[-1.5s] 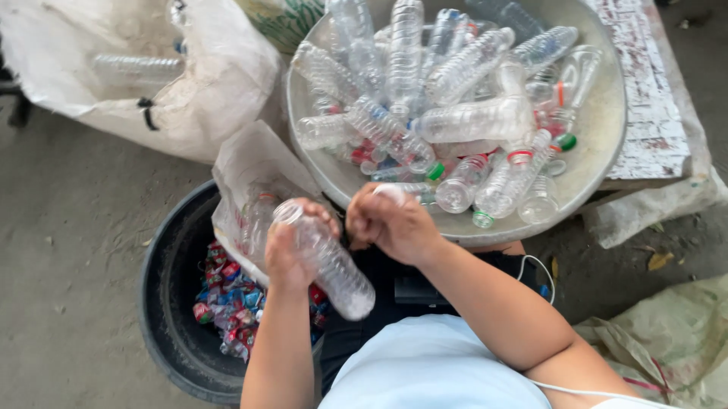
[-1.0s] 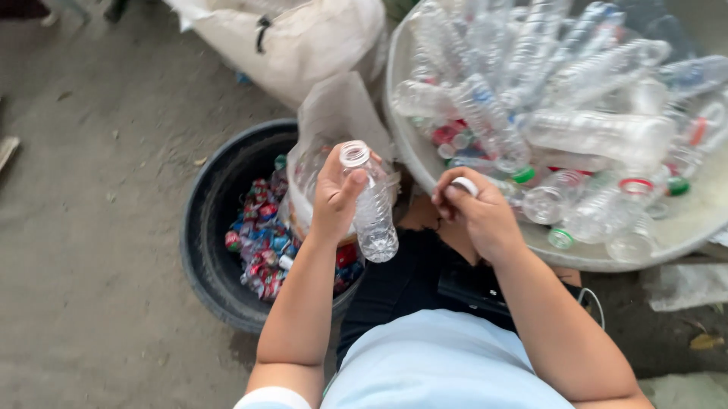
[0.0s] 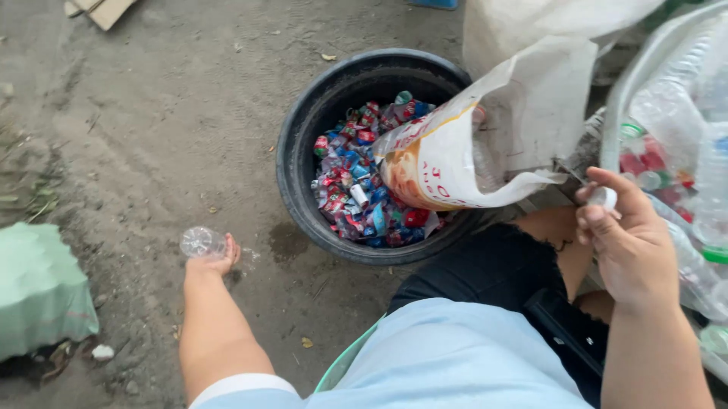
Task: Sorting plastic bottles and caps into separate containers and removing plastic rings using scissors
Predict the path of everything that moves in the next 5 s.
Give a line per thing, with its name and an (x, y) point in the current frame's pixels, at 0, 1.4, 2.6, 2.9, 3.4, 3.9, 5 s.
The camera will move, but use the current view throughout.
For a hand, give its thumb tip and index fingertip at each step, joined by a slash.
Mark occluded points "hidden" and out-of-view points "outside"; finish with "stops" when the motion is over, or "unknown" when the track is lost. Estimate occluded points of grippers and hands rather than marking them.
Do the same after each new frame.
small clear bottle with red neck ring: (724, 275) (724, 275) (644, 251) (644, 254) (621, 250) (591, 214) hidden
left hand: (208, 247)/(220, 238) (690, 285)/outside (616, 211)/(625, 213) (613, 201)/(614, 206) (581, 188)/(570, 221) (550, 187)/(557, 209) (572, 215)/(575, 189)
right hand: (591, 208)/(594, 174) outside outside outside outside outside (688, 290)/(698, 270)

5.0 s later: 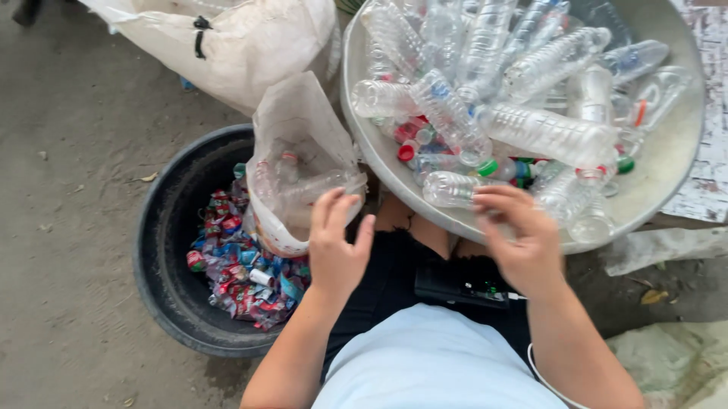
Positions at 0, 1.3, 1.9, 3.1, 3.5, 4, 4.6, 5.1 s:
ribbed clear bottle with white tether ring: (461, 191) (438, 198) (438, 195) (447, 225) (444, 231) (447, 214) (401, 207) (410, 218)
white tethered bottle cap: hidden (519, 187) (519, 189) (509, 184) (503, 186) (495, 203) (489, 218) (465, 193)
left hand: (373, 216)/(358, 197) (411, 220)/(381, 179) (403, 223)/(381, 171) (429, 279)/(431, 216) (469, 247)/(465, 189) (470, 239)/(462, 181) (424, 223)/(429, 181) (418, 250)/(417, 194)
right hand: (479, 220)/(473, 201) (529, 174)/(514, 176) (530, 176)/(522, 180) (508, 181)/(516, 176) (500, 189)/(508, 193) (495, 186)/(484, 181) (483, 210)/(470, 214) (482, 199)/(475, 210)

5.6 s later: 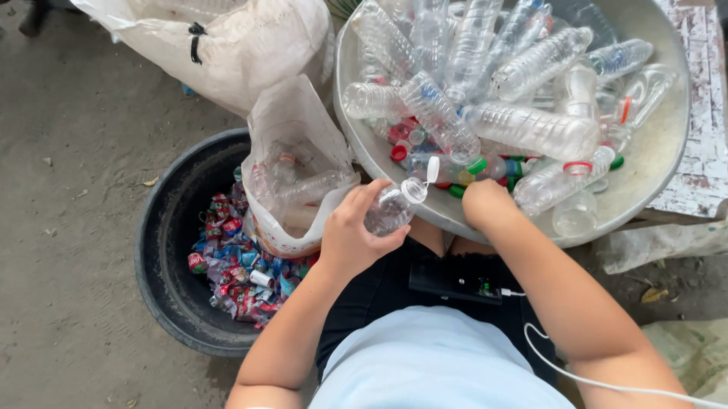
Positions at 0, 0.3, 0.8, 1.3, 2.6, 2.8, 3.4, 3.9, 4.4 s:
ribbed clear bottle with white tether ring: (389, 210) (392, 210) (392, 203) (393, 206) (394, 208) (404, 212) (427, 216) (429, 211) (387, 212)
white tethered bottle cap: (433, 169) (435, 169) (430, 160) (428, 164) (436, 148) (452, 157) (483, 180) hidden hidden
black-handled scissors: hidden hidden (455, 210) (454, 206) (451, 241) (457, 237) (474, 230) (479, 227) (486, 203)
left hand: (412, 229)/(391, 182) (411, 228)/(392, 182) (413, 224)/(392, 176) (416, 229)/(392, 180) (416, 211)/(397, 165) (428, 218)/(412, 169) (448, 231)/(436, 179) (450, 222)/(434, 174) (415, 226)/(384, 174)
right hand: (474, 200)/(479, 207) (477, 202)/(481, 202) (458, 205)/(468, 206) (446, 201)/(465, 199) (455, 282)/(453, 280) (462, 275)/(449, 265) (473, 259)/(463, 258) (478, 248)/(472, 255) (503, 212)/(501, 201)

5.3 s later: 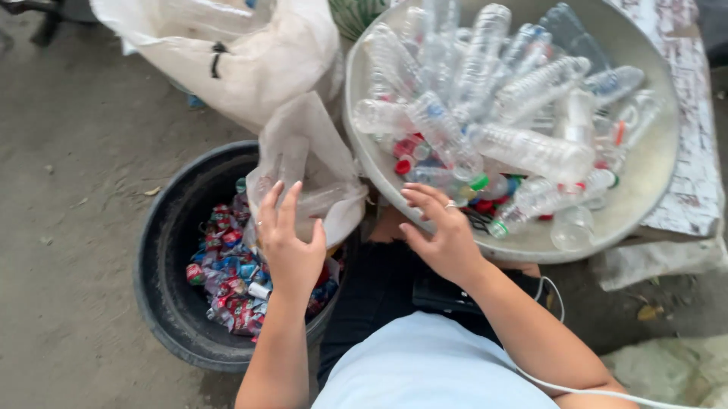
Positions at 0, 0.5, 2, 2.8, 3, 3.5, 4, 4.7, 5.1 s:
tall smooth clear bottle with red neck ring: (576, 127) (576, 127) (475, 199) (484, 199) (433, 202) hidden hidden hidden hidden
ribbed clear bottle with white neck: (560, 197) (560, 197) (560, 197) (560, 197) (560, 197) (560, 197) (561, 191) (511, 212) (474, 196)
white bottle cap: (606, 178) (606, 178) (606, 178) (606, 178) (606, 178) (606, 178) (606, 178) (586, 210) (558, 194)
left hand: (320, 224)/(302, 184) (497, 237)/(511, 202) (384, 171)/(398, 141) (355, 204)/(371, 151) (234, 175)/(241, 147) (332, 192)/(323, 175) (524, 210)/(503, 172) (462, 221)/(456, 195) (432, 201)/(422, 172)
right hand: (402, 224)/(402, 192) (539, 204)/(581, 185) (699, 272)/(703, 235) (561, 238)/(589, 204) (489, 231)/(515, 198) (411, 219)/(416, 205) (618, 226)/(628, 207) (606, 208)/(587, 202) (555, 177)/(552, 195)

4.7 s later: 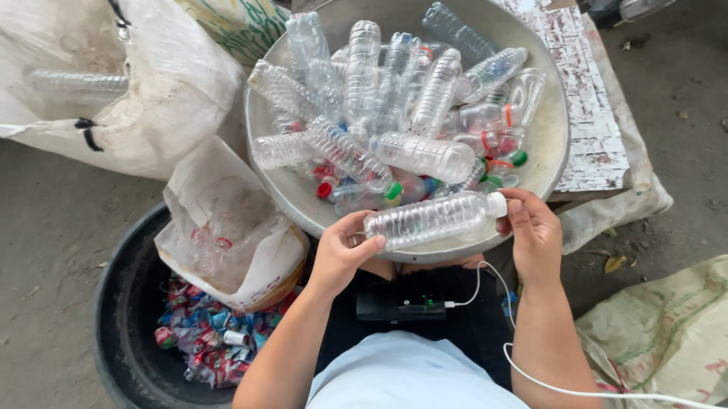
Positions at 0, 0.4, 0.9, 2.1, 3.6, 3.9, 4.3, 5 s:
ribbed clear bottle with white neck: (432, 220) (383, 220) (381, 227) (500, 215) (543, 217) (364, 219) (147, 260) hidden
white bottle cap: (497, 204) (465, 197) (454, 195) (592, 209) (641, 213) (462, 195) hidden hidden
green bottle cap: (394, 191) (394, 191) (394, 191) (394, 191) (394, 191) (394, 191) (394, 191) (396, 176)
left hand: (386, 242)/(378, 215) (348, 233)/(335, 204) (338, 221)/(351, 222) (441, 218)/(440, 198) (516, 243)/(494, 202) (330, 256)/(323, 224) (187, 278)/(129, 285) (314, 238)/(284, 213)
right hand: (514, 198)/(499, 194) (456, 182)/(460, 199) (433, 194)/(454, 199) (579, 223)/(595, 195) (627, 221)/(654, 208) (456, 216)/(468, 186) (371, 233)/(371, 217) (397, 188)/(401, 166)

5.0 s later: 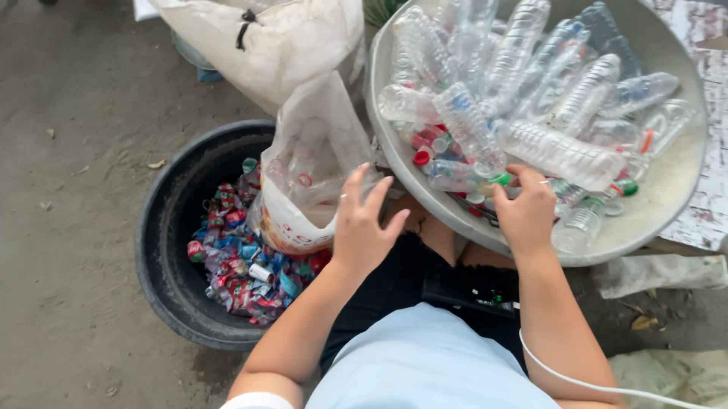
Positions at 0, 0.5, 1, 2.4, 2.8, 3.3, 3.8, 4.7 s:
ribbed clear water bottle: (470, 128) (478, 160) (491, 179) (494, 196) (487, 191) (485, 186) (487, 179) (492, 180)
green bottle cap: (500, 178) (531, 188) (550, 189) (561, 207) (548, 206) (551, 203) (565, 206) hidden
left hand: (407, 213)/(390, 179) (445, 161)/(426, 124) (459, 180)/(441, 156) (455, 182)/(447, 161) (441, 188)/(440, 160) (437, 188)/(434, 161) stops
right hand: (494, 190)/(506, 170) (519, 197)/(528, 184) (548, 186)/(533, 188) (556, 210)/(553, 195) (553, 203)/(539, 194) (540, 213)/(551, 195) (547, 213)/(575, 209) (540, 210)/(562, 189)

